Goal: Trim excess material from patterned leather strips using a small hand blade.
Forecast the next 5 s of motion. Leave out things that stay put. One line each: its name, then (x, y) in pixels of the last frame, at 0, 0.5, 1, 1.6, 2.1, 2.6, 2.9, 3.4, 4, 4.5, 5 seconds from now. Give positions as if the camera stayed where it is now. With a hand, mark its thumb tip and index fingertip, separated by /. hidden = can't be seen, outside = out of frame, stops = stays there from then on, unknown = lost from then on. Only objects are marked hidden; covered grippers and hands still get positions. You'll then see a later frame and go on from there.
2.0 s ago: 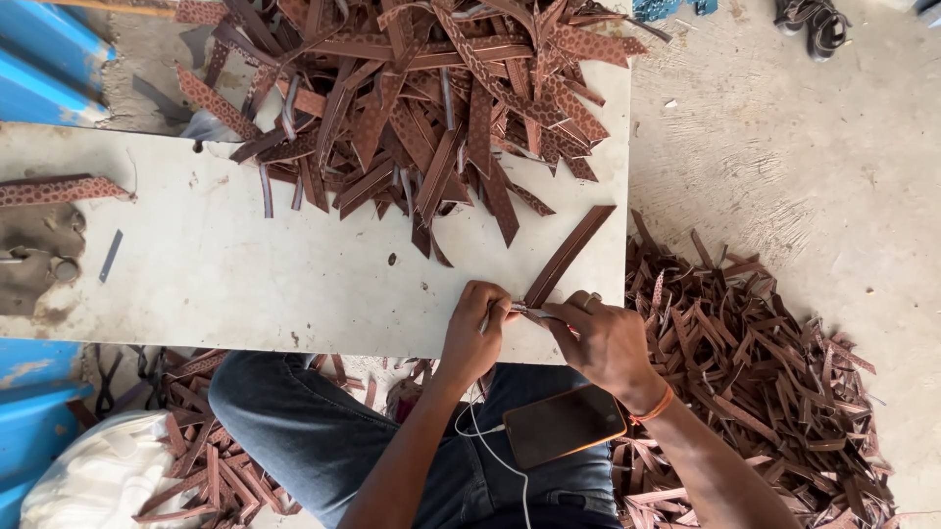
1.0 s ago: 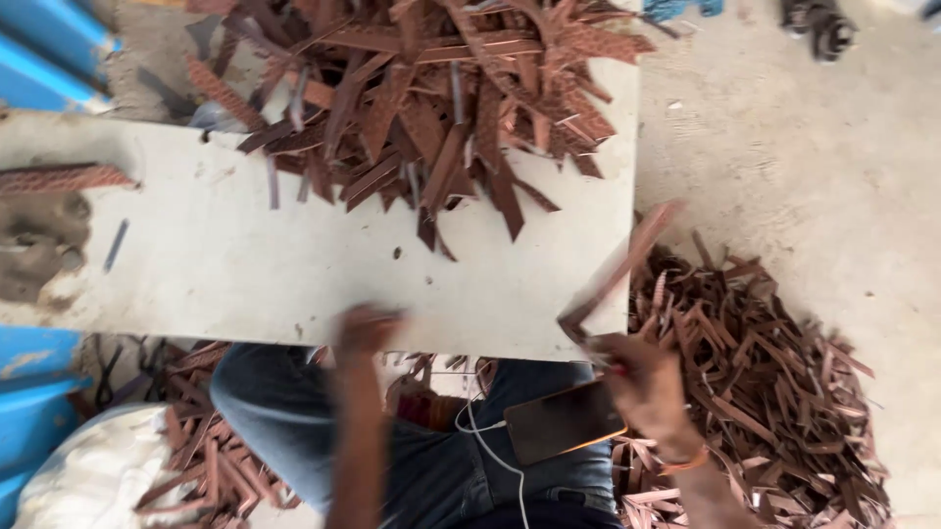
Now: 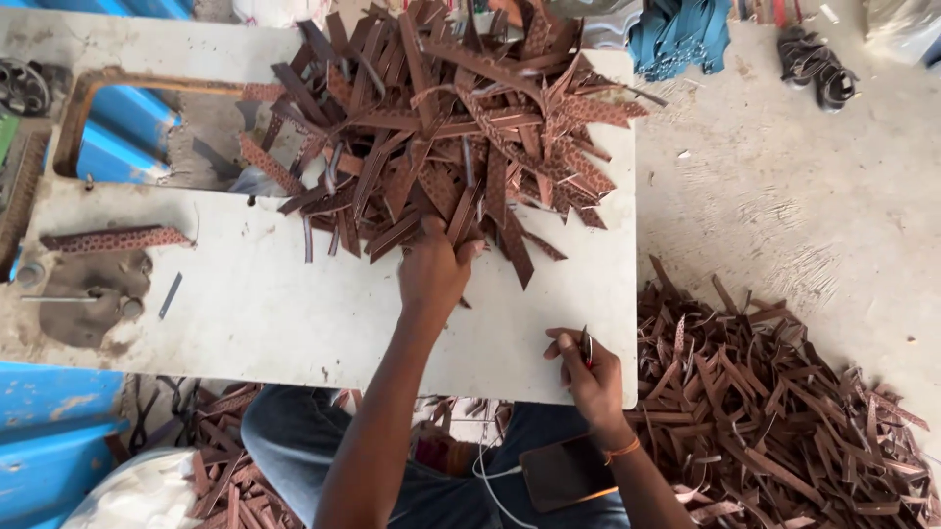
red-handled thread snips: (587, 348) (586, 351) (530, 338) (486, 346) (470, 356) (517, 315) (576, 262) (607, 332) (622, 366) (560, 395) (595, 377)
V-shaped brown leather strap: hidden (404, 343) (404, 336) (373, 380) (334, 339) (301, 331) (282, 310) (238, 318) (539, 329) (519, 318) (543, 306)
tangled bunch of brown leather straps: hidden (476, 288) (499, 279) (458, 298) (412, 330) (459, 244) (443, 175) (480, 184) stops
thin leather offcut strip: hidden hidden hidden hidden hidden hidden hidden hidden (535, 378) (487, 356) (547, 333)
left hand: (474, 234)/(442, 228) (433, 374)/(446, 364) (502, 377)/(498, 357) (417, 394)/(429, 365) (325, 369)/(313, 351) (319, 353)/(325, 338) (290, 354)/(299, 347) (309, 391)/(304, 389) (518, 396)/(514, 367) (515, 376)/(521, 358) (538, 390)/(540, 389)
right hand: (563, 338)/(550, 336) (563, 340)/(549, 340) (501, 345)/(496, 344) (464, 353)/(454, 351) (449, 365)/(438, 359) (557, 358)/(545, 343) (531, 247)/(514, 223) (530, 279)/(540, 245) (594, 361)/(578, 353) (548, 409)/(544, 373) (594, 381)/(581, 349)

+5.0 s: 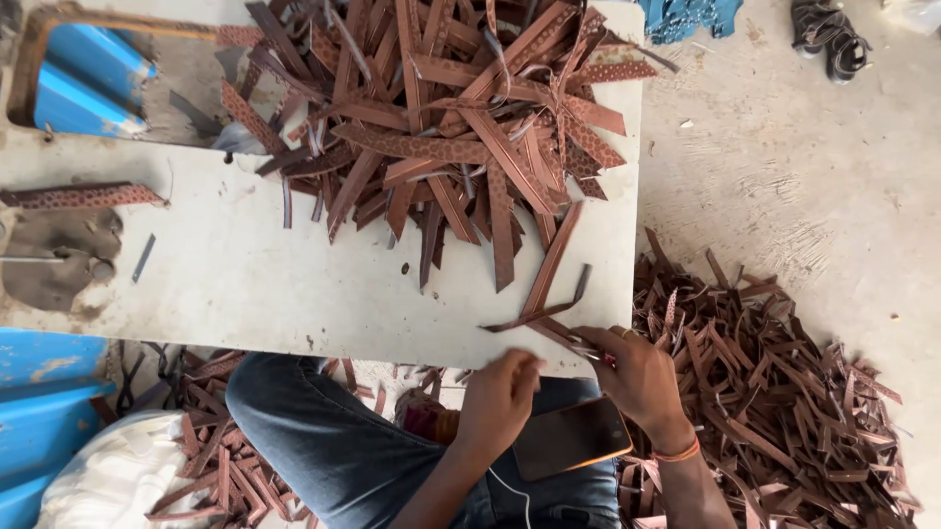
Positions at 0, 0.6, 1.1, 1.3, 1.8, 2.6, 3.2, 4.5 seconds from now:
red-handled thread snips: (595, 356) (581, 319) (584, 341) (566, 339) (572, 345) (554, 332) stops
thin leather offcut strip: (547, 310) (544, 317) (540, 321) (538, 323) (534, 327) (530, 324) (520, 316) (527, 329)
left hand: (536, 368)/(538, 366) (547, 328)/(528, 320) (540, 326)/(534, 322) (532, 322)/(531, 323) (535, 326)/(523, 330) (532, 325)/(528, 326) (525, 320)/(522, 318) (527, 334)/(524, 332)
right hand: (594, 359)/(582, 326) (560, 319)/(573, 317) (555, 336)/(555, 323) (548, 339)/(555, 326) (563, 346)/(572, 324) (565, 342)/(565, 335) (560, 340)/(552, 319) (555, 341)/(550, 320)

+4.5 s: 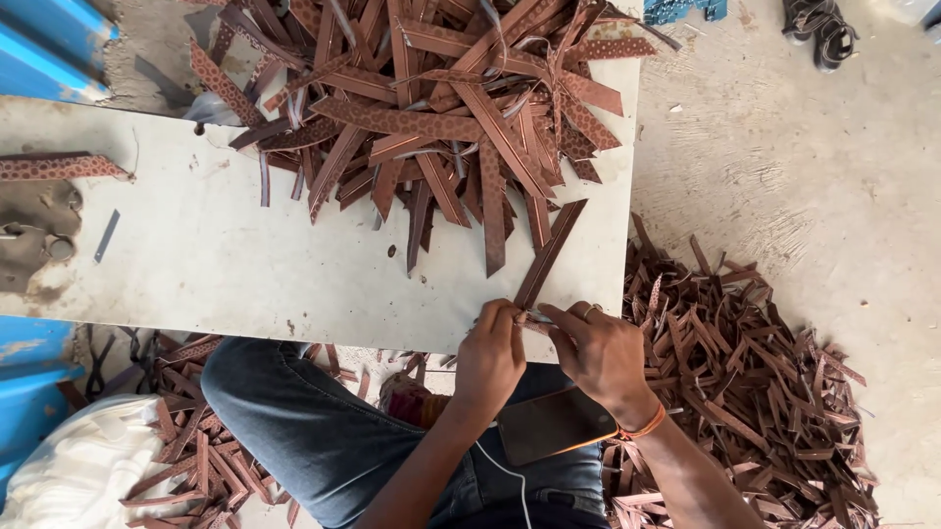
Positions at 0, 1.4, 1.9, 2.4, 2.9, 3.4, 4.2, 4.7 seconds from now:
red-handled thread snips: (541, 319) (535, 317) (538, 327) (537, 326) (535, 328) (535, 319) (551, 349) (416, 446)
thin leather offcut strip: (519, 316) (502, 316) (486, 294) (503, 321) (498, 303) (487, 294) (386, 367) hidden
left hand: (519, 321)/(515, 319) (505, 317)/(498, 322) (495, 310)/(494, 314) (510, 325)/(506, 326) (499, 315)/(490, 319) (491, 311)/(483, 311) (372, 383)/(381, 374) (438, 364)/(446, 356)
right hand: (548, 328)/(543, 307) (536, 320)/(540, 313) (541, 330)/(539, 318) (536, 332)/(534, 321) (538, 334)/(537, 317) (534, 325)/(548, 312) (539, 356)/(541, 325) (396, 462)/(379, 435)

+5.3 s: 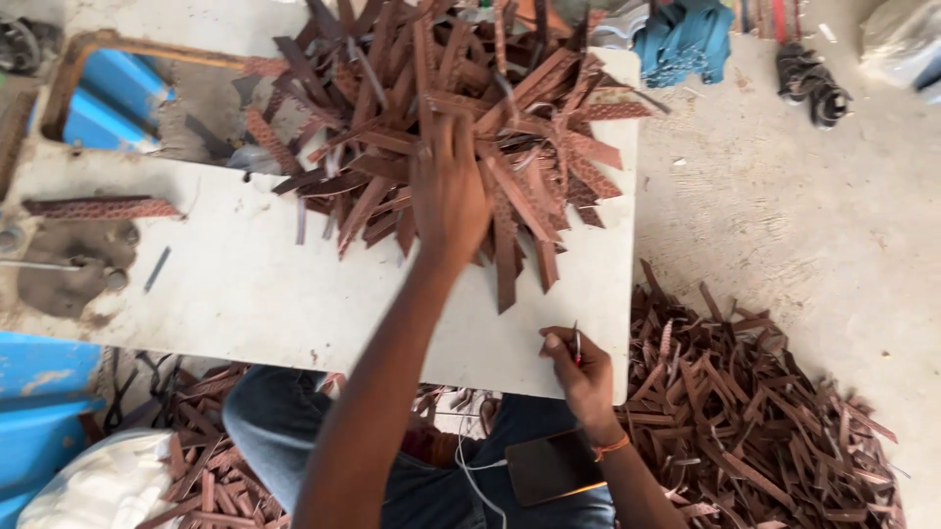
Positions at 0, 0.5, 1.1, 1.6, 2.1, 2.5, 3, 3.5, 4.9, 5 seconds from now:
red-handled thread snips: (576, 347) (663, 346) (584, 333) (616, 342) (796, 342) (707, 378) (612, 355) (550, 361) (386, 502) (462, 419)
V-shaped brown leather strap: hidden (539, 302) (560, 270) (562, 271) (744, 275) (624, 297) (545, 291) (553, 295) (203, 525) hidden
small bunch of brown leather straps: (448, 162) (471, 288) (456, 277) (471, 245) (333, 194) (393, 82) (370, 100) stops
left hand: (487, 167)/(463, 120) (522, 317)/(512, 300) (461, 296)/(434, 277) (501, 222)/(486, 213) (330, 175)/(323, 158) (377, 68)/(309, 12) (535, 347)/(529, 330) (533, 353)/(525, 336) (460, 442)/(465, 436) (467, 431)/(470, 424)
right hand: (552, 338)/(542, 335) (684, 331)/(636, 327) (561, 330)/(569, 315) (585, 323)/(579, 322) (756, 305)/(752, 305) (671, 340)/(663, 331) (592, 341)/(600, 334) (536, 361)/(534, 338) (393, 491)/(326, 464) (440, 427)/(410, 394)

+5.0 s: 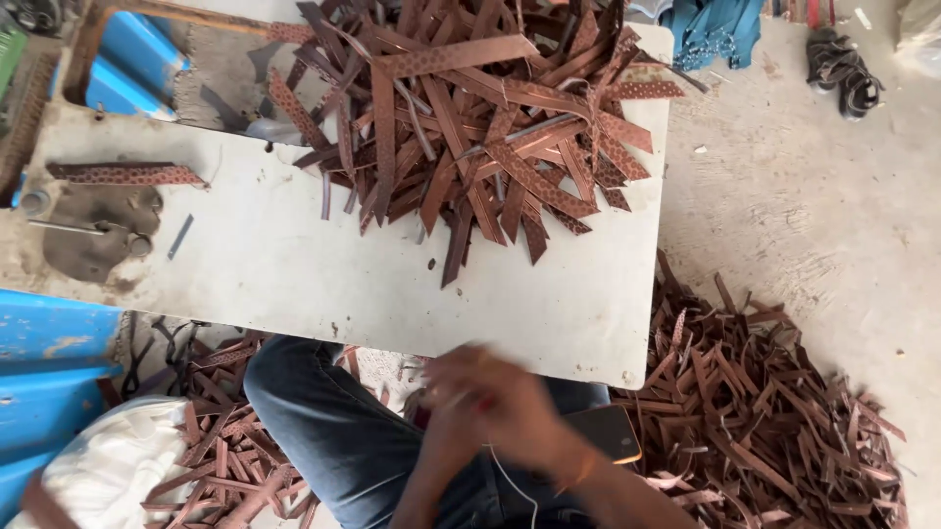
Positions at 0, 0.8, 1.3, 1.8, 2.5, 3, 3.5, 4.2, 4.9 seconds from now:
red-handled thread snips: (482, 403) (597, 339) (597, 312) (668, 296) (563, 297) (581, 344) (639, 375) (638, 356) (580, 334)
V-shaped brown leather strap: hidden (472, 262) (388, 314) (552, 278) (515, 283) (535, 284) (558, 321) (560, 287) (563, 283)
left hand: (480, 413)/(483, 407) (469, 272)/(458, 258) (384, 337)/(360, 326) (537, 302)/(551, 291) (539, 313)/(530, 288) (552, 347)/(563, 318) (583, 385)/(588, 369) (555, 347)/(561, 318) (536, 331)/(547, 317)
right hand: (460, 409)/(431, 375) (573, 330)/(561, 326) (575, 307)/(578, 287) (643, 289)/(631, 279) (562, 303)/(566, 287) (585, 339)/(579, 319) (608, 370)/(617, 349) (614, 342)/(624, 320) (590, 339)/(586, 325)

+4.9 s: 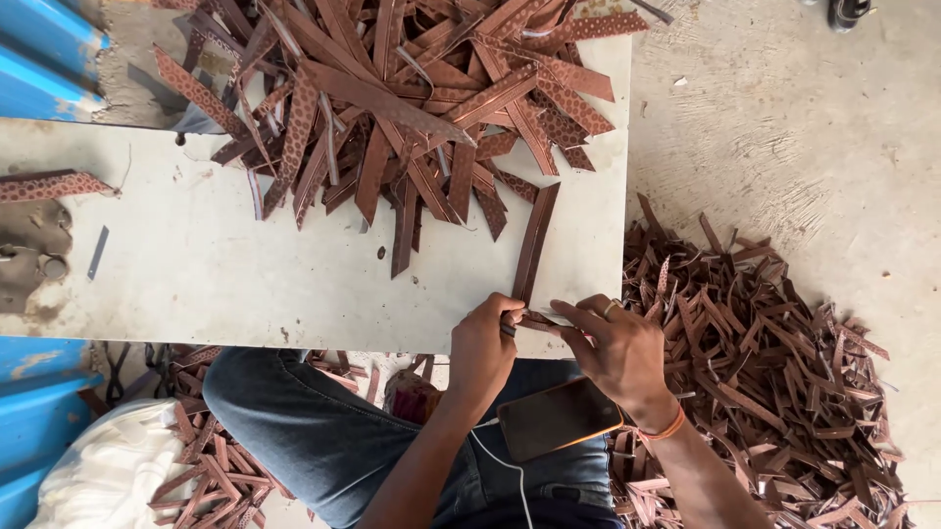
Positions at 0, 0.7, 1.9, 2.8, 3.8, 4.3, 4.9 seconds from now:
red-handled thread snips: (550, 319) (539, 315) (535, 317) (558, 339) (558, 318) stops
V-shaped brown leather strap: (529, 264) (529, 263) (525, 266) (543, 275) (566, 271) stops
left hand: (505, 318)/(515, 302) (511, 307)/(514, 305) (506, 309)/(511, 309) (511, 324)/(521, 310) (528, 307)/(526, 303) (535, 310)/(530, 312) (527, 306)/(524, 309)

